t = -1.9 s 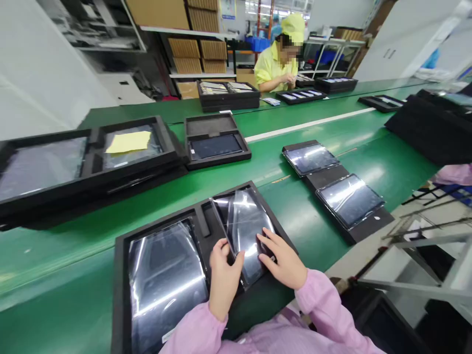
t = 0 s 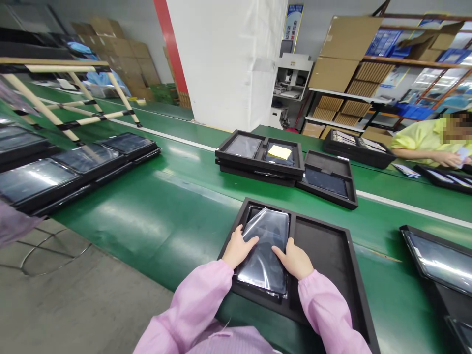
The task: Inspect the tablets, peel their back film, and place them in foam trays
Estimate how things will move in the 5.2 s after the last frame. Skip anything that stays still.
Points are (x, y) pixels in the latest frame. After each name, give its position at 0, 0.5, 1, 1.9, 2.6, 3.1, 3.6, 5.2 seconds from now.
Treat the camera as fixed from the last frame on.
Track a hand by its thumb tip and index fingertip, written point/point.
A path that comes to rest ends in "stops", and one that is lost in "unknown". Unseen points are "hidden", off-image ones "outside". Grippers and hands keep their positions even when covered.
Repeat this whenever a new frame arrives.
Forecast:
grey tablet: (263, 249) (261, 246) (268, 237) (272, 236) (284, 244) (284, 246) (282, 250) (276, 238)
grey tablet: hidden hidden (273, 219) (280, 236) (293, 245) (292, 247) (291, 251) (284, 235)
left hand: (255, 236)/(241, 225) (265, 228)/(259, 229) unknown
right hand: (275, 246)/(283, 244) (276, 244)/(283, 245) (283, 237)/(283, 244) (281, 255)/(278, 225) (290, 258)/(290, 226) (288, 261)/(288, 228) (293, 265)/(290, 232) (274, 288)/(280, 223)

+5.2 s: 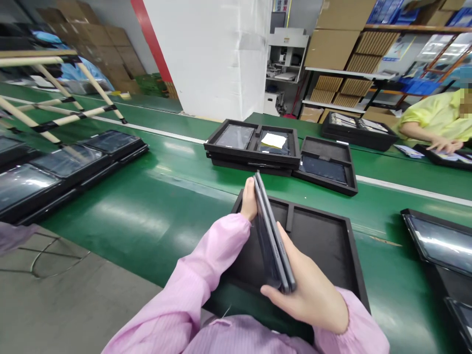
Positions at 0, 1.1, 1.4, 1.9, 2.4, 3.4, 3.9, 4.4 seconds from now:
grey tablet: (268, 236) (268, 229) (270, 227) (271, 229) (270, 228) (274, 235) (288, 232) (278, 230)
grey tablet: (277, 232) (275, 227) (277, 225) (278, 227) (278, 225) (283, 233) (300, 218) (287, 229)
right hand: (268, 288)/(272, 220) (277, 242)/(267, 225) (280, 239)/(268, 225) (283, 245)/(270, 228) (289, 256)/(265, 224) (294, 251)/(271, 237) (285, 229)/(283, 226) (273, 265)/(268, 250)

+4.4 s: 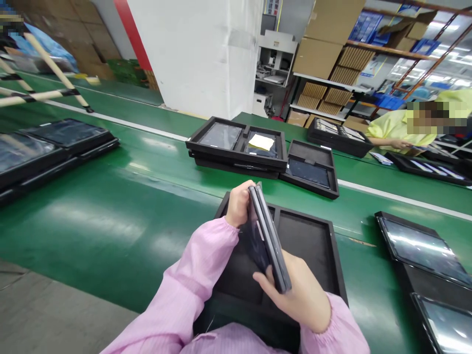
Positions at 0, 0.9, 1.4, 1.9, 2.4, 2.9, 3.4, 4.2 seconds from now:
grey tablet: (264, 238) (271, 241) (278, 257) (253, 242) (250, 236) (249, 238) (254, 242) (251, 252)
grey tablet: (274, 236) (286, 236) (298, 255) (261, 238) (262, 235) (260, 237) (265, 242) (261, 252)
left hand: (244, 188)/(253, 199) (264, 197)/(267, 205) (264, 209)/(269, 199) (235, 168)/(247, 178) (243, 178)/(256, 175) (260, 204)/(259, 174) (265, 218)/(269, 180) (265, 205)/(269, 189)
right hand: (258, 276)/(252, 260) (284, 267)/(272, 237) (286, 276)/(276, 234) (263, 292)/(257, 243) (260, 252)/(247, 241) (260, 234)/(257, 212) (268, 211)/(255, 206) (267, 209)/(262, 220)

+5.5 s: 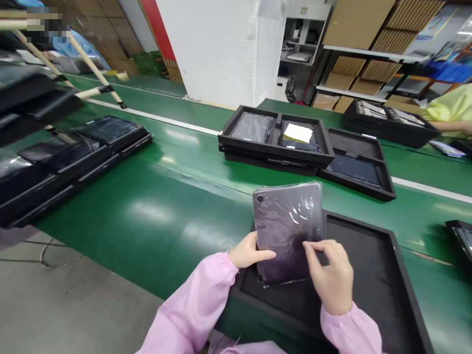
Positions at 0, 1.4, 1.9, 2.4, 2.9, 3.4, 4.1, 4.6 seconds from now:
grey tablet: hidden (285, 245) (289, 247) (292, 248) (296, 250) (299, 247) (297, 251) (330, 256)
grey tablet: (289, 234) (394, 304) (443, 303) (375, 278) stops
clear plastic film: hidden (285, 245) (289, 247) (292, 248) (296, 250) (224, 261) (297, 251) hidden
left hand: (279, 256)/(279, 236) (279, 245)/(274, 240) unknown
right hand: (306, 243)/(305, 253) (451, 334)/(443, 336) outside (348, 288)/(340, 278) (330, 256)/(329, 266) (214, 339)/(227, 339) (328, 254)/(327, 246) (328, 262)/(323, 242)

